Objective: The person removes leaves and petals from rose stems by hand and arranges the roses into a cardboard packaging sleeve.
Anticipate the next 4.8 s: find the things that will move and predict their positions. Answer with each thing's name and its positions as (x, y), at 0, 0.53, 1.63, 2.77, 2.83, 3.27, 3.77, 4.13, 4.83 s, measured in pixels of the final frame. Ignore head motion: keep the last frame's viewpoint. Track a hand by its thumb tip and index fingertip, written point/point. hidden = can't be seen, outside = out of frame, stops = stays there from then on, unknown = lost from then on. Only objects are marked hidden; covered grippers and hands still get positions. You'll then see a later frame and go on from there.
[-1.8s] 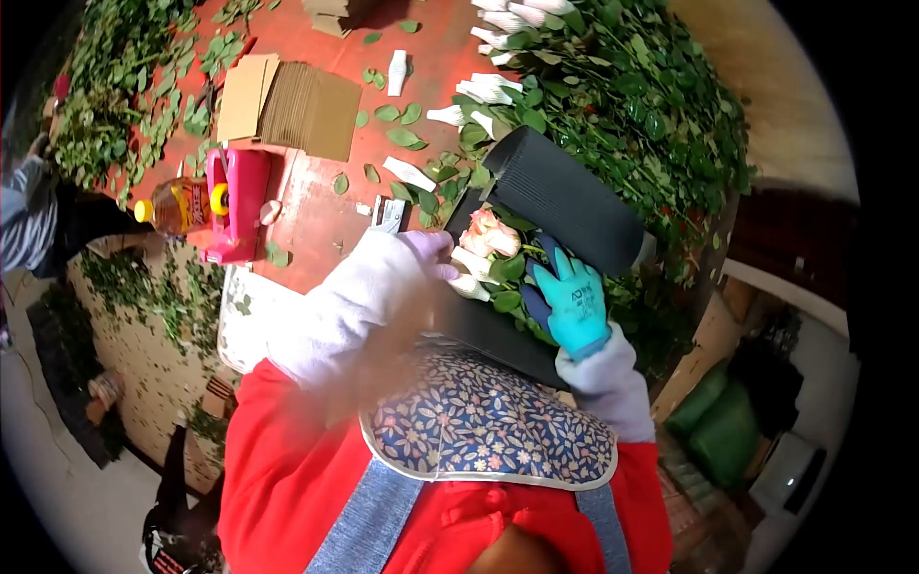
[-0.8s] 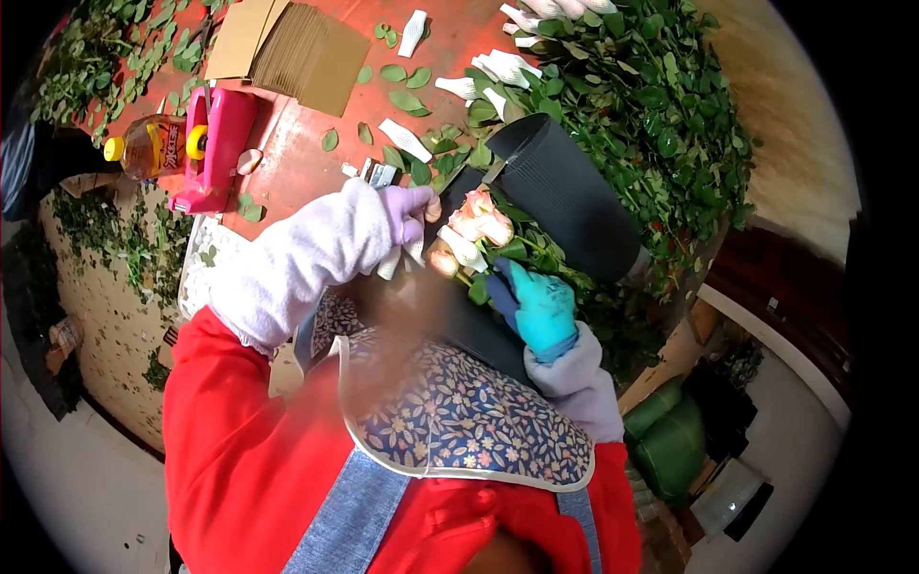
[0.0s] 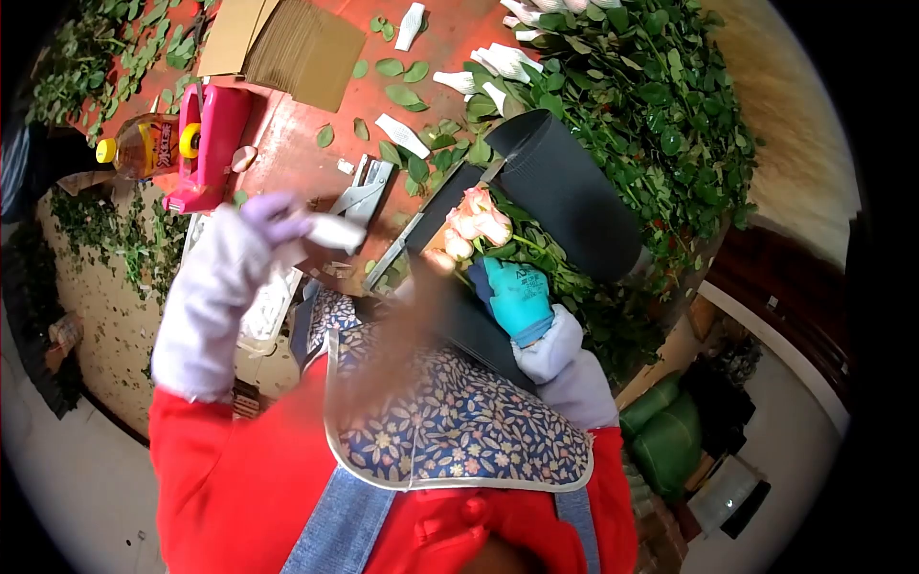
pink rose with leafy stem: (492, 225) (492, 225) (492, 225) (496, 222) (496, 226) (494, 227) (493, 228) (482, 286) (490, 316)
left hand: (304, 229)/(299, 226) (337, 262)/(332, 252) (430, 273)/(458, 266) (494, 251)/(509, 238) (497, 250)/(511, 237) (494, 248)/(507, 236) (480, 252)/(491, 241) (467, 254)/(477, 245) (462, 238)/(469, 229)
right hand: (476, 273)/(486, 275) (472, 286)/(470, 271) (460, 277)/(463, 267) (488, 256)/(494, 249) (485, 259)/(490, 251) (490, 268)/(493, 258) (521, 257)/(530, 240) (511, 307)/(514, 293) (523, 323)/(510, 314)

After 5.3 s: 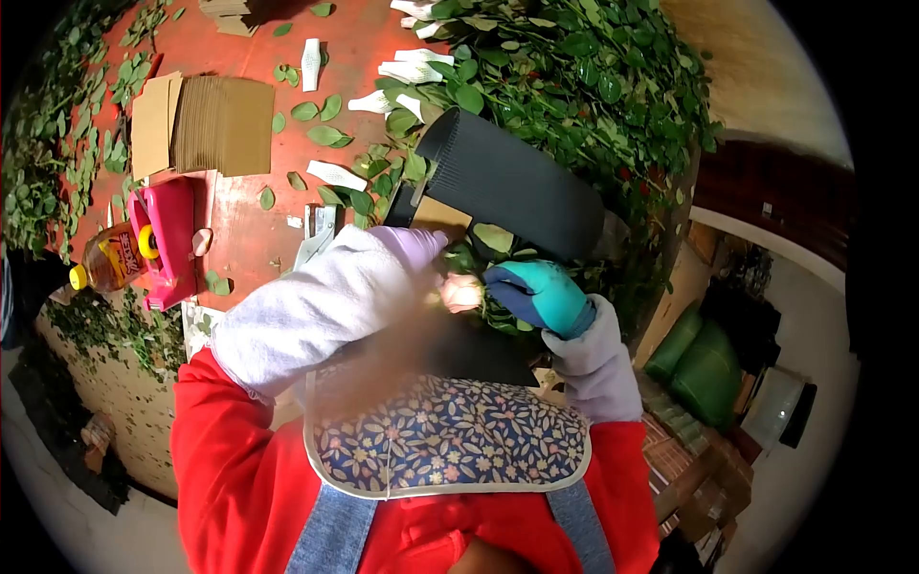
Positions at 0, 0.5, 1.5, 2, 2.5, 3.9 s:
pink rose with leafy stem: (462, 293) (454, 300) (467, 293) (601, 294) (433, 217) hidden
left hand: (439, 292)/(445, 246) (434, 296)/(444, 240) (430, 293)/(436, 241) (442, 295)/(441, 244) (432, 300)/(426, 254) (431, 270)/(454, 253)
right hand: (495, 295)/(491, 275) (494, 307)/(476, 281) (496, 303)/(499, 284) (626, 319)/(635, 289) (468, 234)/(468, 211) (567, 270)/(569, 273)

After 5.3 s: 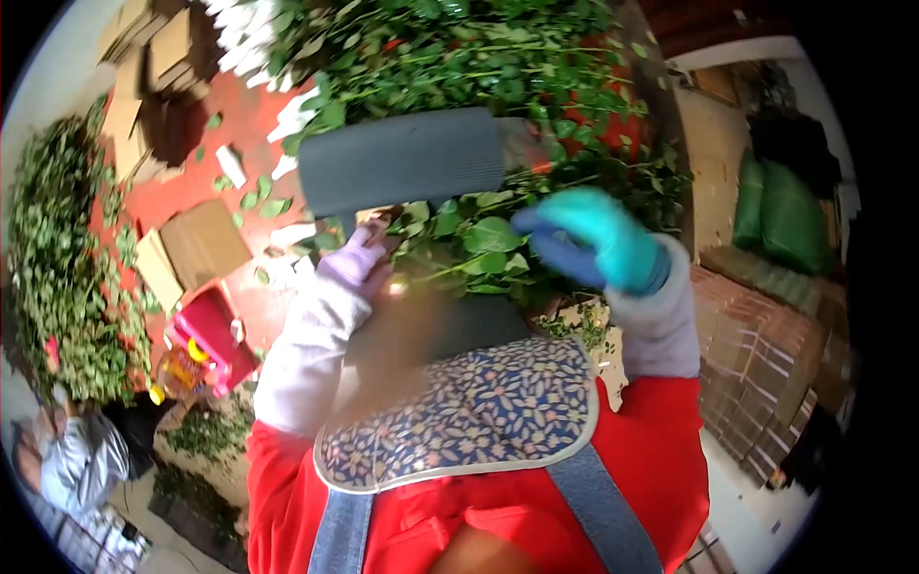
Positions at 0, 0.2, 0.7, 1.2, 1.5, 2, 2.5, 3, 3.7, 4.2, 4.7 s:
pink rose with leafy stem: (396, 287) (396, 287) (418, 255) (557, 231) (420, 226) (372, 216) stops
left hand: (389, 270)/(395, 242) (388, 268)/(395, 240) (391, 264)/(395, 240) (385, 269)/(394, 239) (389, 271)/(396, 236) (395, 290)/(401, 248) (394, 271)/(394, 239) (390, 268)/(389, 244) (308, 306)/(304, 293) (337, 291)/(339, 276) (365, 236)/(366, 238)
right hand: (543, 240)/(525, 224) (449, 287)/(433, 275) (448, 257)/(434, 235) (556, 211)/(564, 184) (461, 235)/(450, 204) (403, 214)/(392, 196) (443, 246)/(417, 226) (532, 211)/(512, 187) (404, 248)/(394, 229) (406, 239)/(406, 224) (401, 239)/(411, 232)

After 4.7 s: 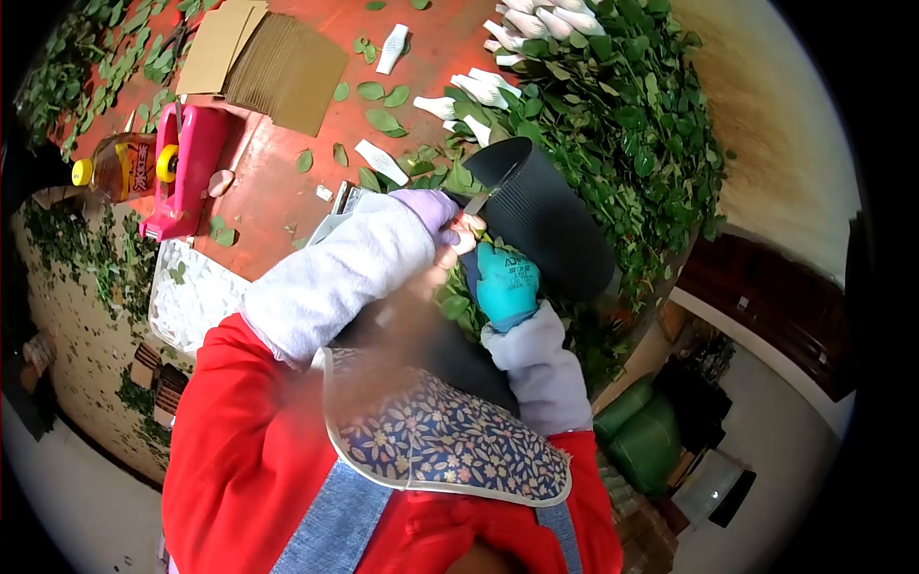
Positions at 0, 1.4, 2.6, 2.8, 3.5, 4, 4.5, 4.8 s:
left hand: (456, 233)/(446, 232) (385, 263)/(399, 250) (453, 263)/(467, 259) (434, 256)/(438, 244) (465, 233)/(474, 222) (455, 243)/(466, 228) (447, 253)/(459, 232) (444, 275)/(467, 236)
right hand: (472, 260)/(483, 261) (497, 267)/(493, 253) (473, 254)/(479, 248) (474, 253)/(481, 248) (477, 283)/(482, 277) (458, 300)/(464, 291) (457, 291)/(456, 282) (466, 297)/(466, 293)

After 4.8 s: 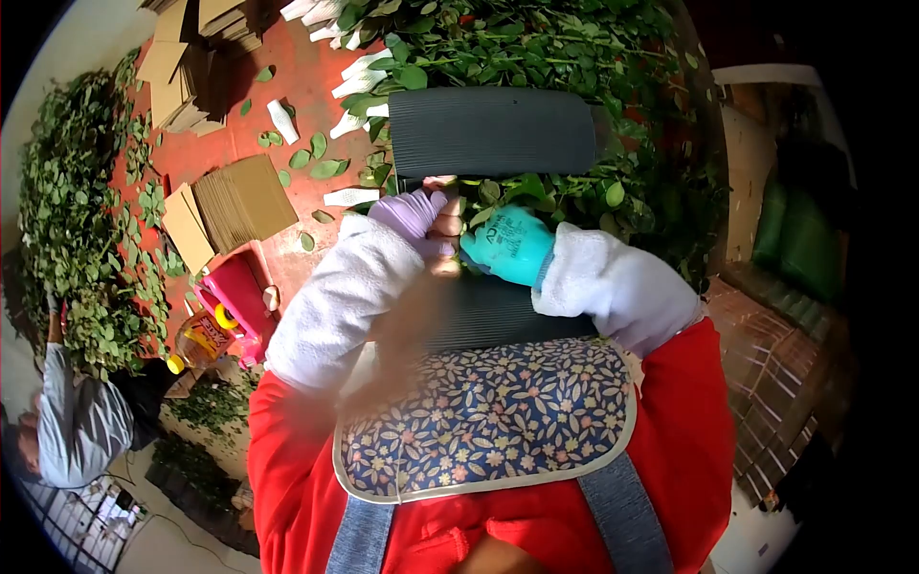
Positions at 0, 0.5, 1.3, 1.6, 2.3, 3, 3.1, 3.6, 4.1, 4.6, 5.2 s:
black corrugated packaging sleeve: (491, 138) (491, 138) (480, 107) (495, 243) (485, 201) (496, 216) (507, 208) (514, 194) (522, 192) (524, 213) (507, 233)
brown cardboard piece: hidden hidden hidden hidden (229, 196) (232, 211) (366, 225) (447, 226) (444, 213) (429, 227) (446, 226)
left hand: (447, 249)/(442, 202) (450, 249)/(448, 199) (462, 251)/(443, 187) (454, 232)/(441, 170) (254, 215)/(211, 206) (232, 233)/(222, 215) (352, 253)/(340, 234) (438, 252)/(427, 230) (426, 256)/(426, 248) (419, 233)/(386, 179) (430, 255)/(403, 204)
right hand: (477, 255)/(478, 250) (455, 266)/(456, 262) (658, 114)/(625, 76) (611, 218)/(556, 196) (466, 257)/(462, 216) (463, 255)/(456, 210) (468, 249)/(460, 211) (465, 265)/(437, 217) (470, 263)/(438, 215) (460, 266)/(434, 216) (468, 262)/(444, 215)

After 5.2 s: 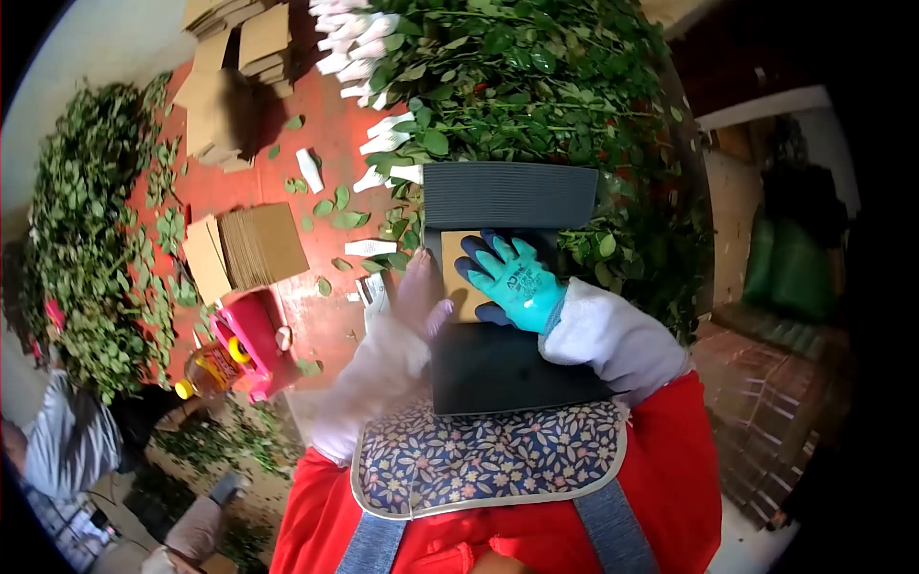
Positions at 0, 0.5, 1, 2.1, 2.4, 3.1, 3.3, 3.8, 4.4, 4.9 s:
black corrugated packaging sleeve: (514, 284) (511, 288) (504, 278) (511, 254) (517, 253) (503, 258) (500, 257) (506, 260) (511, 229) (517, 246)
brown cardboard piece: (465, 276) (467, 275) (493, 281) (476, 278) (482, 279) (473, 283) (474, 283) (476, 282) (480, 247) (472, 269)
leafy rose with white bud net: hidden hidden hidden hidden hidden hidden (460, 3) (478, 107) (530, 271) (524, 305)
left hand: (447, 303)/(425, 254) (439, 297)/(430, 254) (474, 298)/(482, 245) (466, 301)/(464, 250) (475, 302)/(476, 252) (467, 303)/(465, 255) (469, 305)/(464, 257) (471, 304)/(469, 253) (472, 283)/(476, 239) (456, 288)/(474, 251)
right hand: (484, 308)/(464, 265) (489, 304)/(468, 262) (492, 309)/(481, 263) (495, 14)/outside (484, 48)/(478, 38) (482, 44)/(475, 31) (459, 20)/(458, 6) (493, 91)/(478, 80) (600, 218)/(587, 203) (586, 305)/(569, 289)

